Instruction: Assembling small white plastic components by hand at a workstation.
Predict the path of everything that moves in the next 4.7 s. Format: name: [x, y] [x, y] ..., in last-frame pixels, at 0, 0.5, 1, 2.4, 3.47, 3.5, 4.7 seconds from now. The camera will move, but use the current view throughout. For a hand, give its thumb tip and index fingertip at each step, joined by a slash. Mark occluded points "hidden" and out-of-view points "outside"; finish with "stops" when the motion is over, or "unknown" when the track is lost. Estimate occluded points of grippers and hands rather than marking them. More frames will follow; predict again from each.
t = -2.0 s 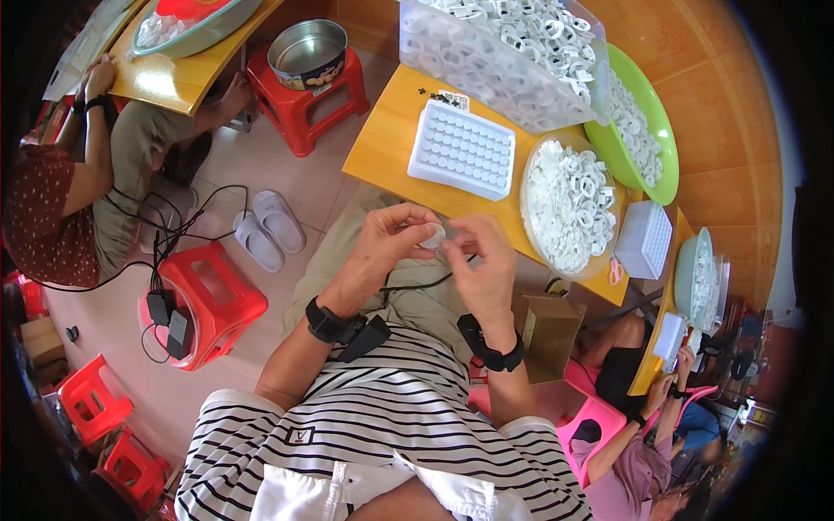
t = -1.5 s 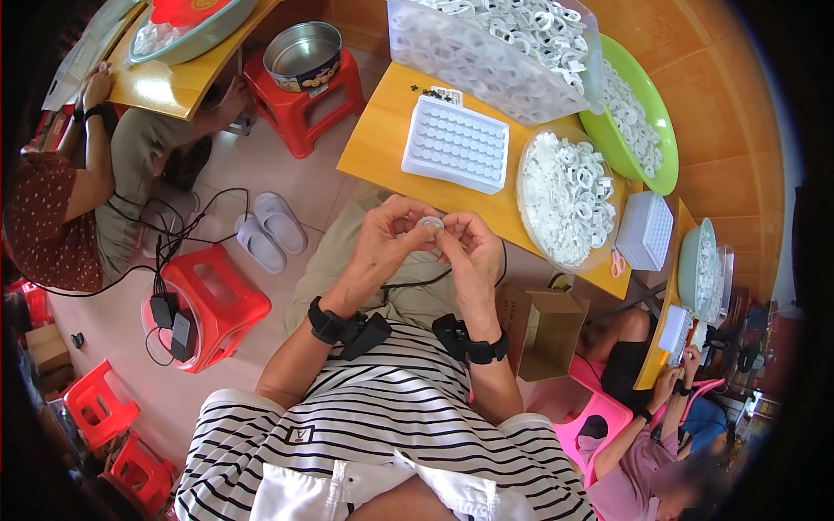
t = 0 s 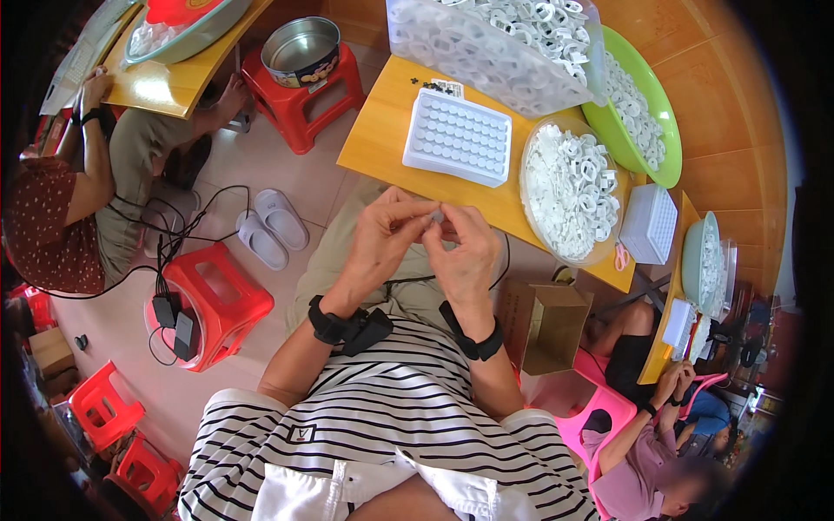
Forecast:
small round white plastic housing: [435, 216] [432, 211] [412, 211] hidden hidden hidden hidden
empty white plastic battery tray: [459, 135] [459, 135] [459, 135] [456, 138] [681, 241] [679, 240] [702, 259]
left hand: [425, 220]/[437, 205] [427, 219]/[436, 200] [402, 218]/[414, 212] [375, 89]/[379, 89] [364, 87]/[370, 87] [364, 87]/[370, 87] [359, 84]/[364, 81]
right hand: [434, 225]/[442, 204] [438, 219]/[444, 207] [419, 224]/[424, 216] [474, 186]/[479, 114] [663, 249]/[690, 247] [662, 245]/[689, 247] [712, 296]/[695, 249]

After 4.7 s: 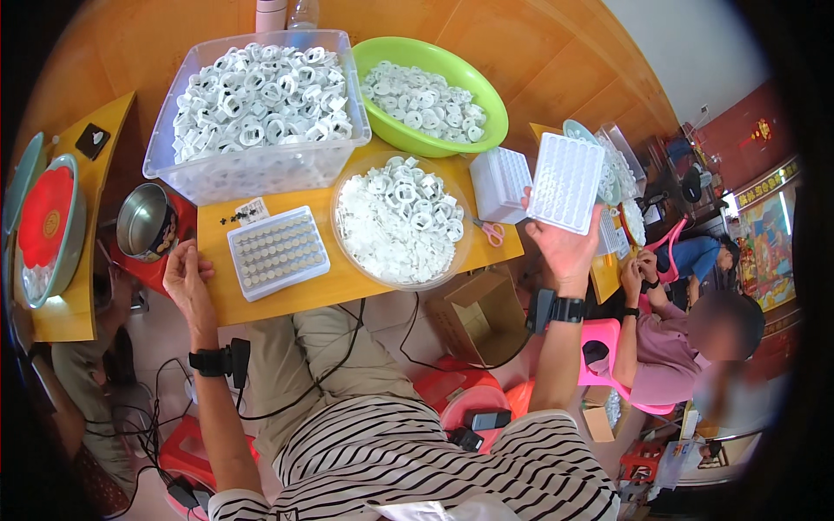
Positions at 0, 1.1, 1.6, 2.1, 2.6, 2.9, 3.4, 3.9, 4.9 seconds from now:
empty white plastic battery tray: [566, 182] [417, 246] [520, 177] [511, 171] [510, 172] [510, 173] [510, 180] stops
small round white plastic housing: hidden hidden hidden hidden hidden hidden hidden [426, 223] [293, 306]
left hand: [189, 247]/[193, 240] [407, 251]/[406, 245] [197, 249]/[187, 230] [191, 263]/[184, 251] [191, 264]/[185, 251] [193, 264]/[187, 252] [194, 266]/[189, 254] [194, 264]/[187, 253] [273, 308]/[287, 288]
right hand: [602, 202]/[555, 177] [408, 295]/[443, 237] [509, 196]/[535, 177] [500, 183]/[525, 165] [497, 184]/[524, 166] [502, 181]/[525, 163] [434, 220]/[439, 212] [435, 221]/[435, 217] [309, 302]/[307, 303]

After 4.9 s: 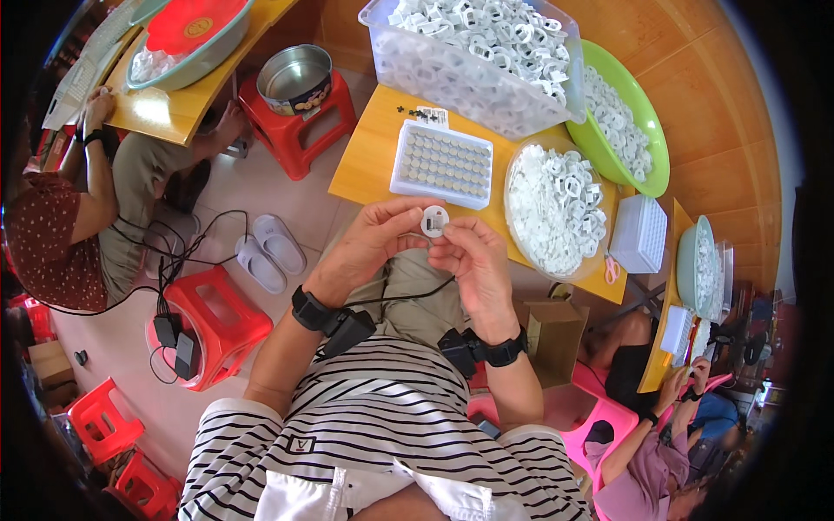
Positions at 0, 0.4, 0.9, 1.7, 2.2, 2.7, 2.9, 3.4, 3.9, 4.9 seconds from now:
small round white plastic housing: [434, 221] [436, 219] [456, 237] [469, 244] [462, 246] [472, 253] [472, 253] [478, 237] [494, 243] [479, 241]
left hand: [416, 210]/[437, 202] [416, 204]/[438, 206] [449, 215]/[460, 227] [474, 229]/[475, 241] [465, 231]/[466, 243] [474, 234]/[475, 248] [476, 235]/[475, 249] [466, 218]/[481, 228] [483, 230]/[498, 231] [476, 240]/[485, 229]
right hand: [452, 227]/[447, 227] [450, 233]/[448, 233] [472, 233]/[472, 219] [483, 244]/[482, 230] [479, 246]/[477, 235] [486, 251]/[485, 240] [484, 250]/[484, 242] [498, 247]/[499, 229] [495, 259]/[509, 236] [488, 257]/[498, 244]

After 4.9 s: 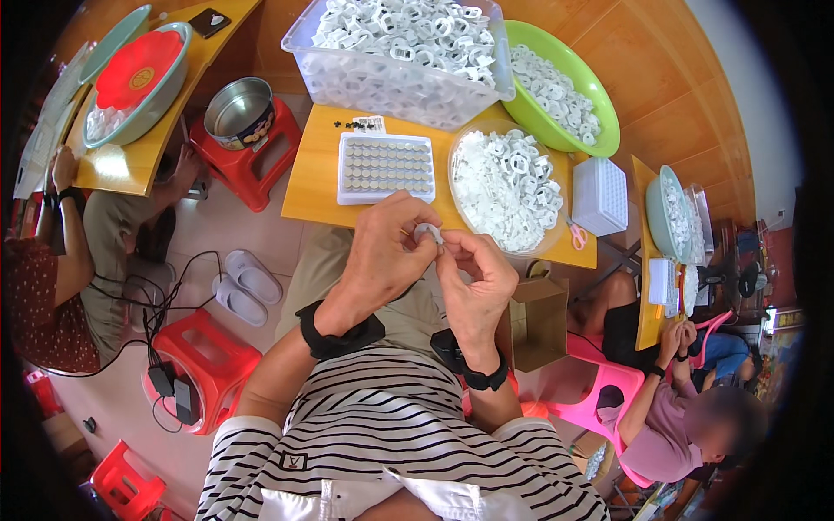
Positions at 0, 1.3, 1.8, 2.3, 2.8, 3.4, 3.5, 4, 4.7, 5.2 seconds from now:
small round white plastic housing: [429, 234] [415, 232] [424, 236] [419, 237] [408, 235] [378, 223] [364, 216] [362, 217] [361, 221] [368, 226]
left hand: [426, 234]/[432, 222] [413, 235]/[419, 223] [415, 234]/[425, 222] [413, 238]/[418, 225] [405, 237]/[409, 225] [359, 219]/[377, 205] [345, 210]/[366, 200] [339, 210]/[365, 200] [338, 213]/[365, 206] [346, 217]/[371, 211]
right hand: [442, 248]/[448, 233] [429, 248]/[434, 232] [436, 246]/[445, 230] [431, 251]/[439, 237] [419, 249]/[426, 235] [401, 229]/[401, 219] [421, 210]/[422, 204] [431, 193]/[436, 185] [440, 188]/[444, 185] [452, 186]/[451, 185]

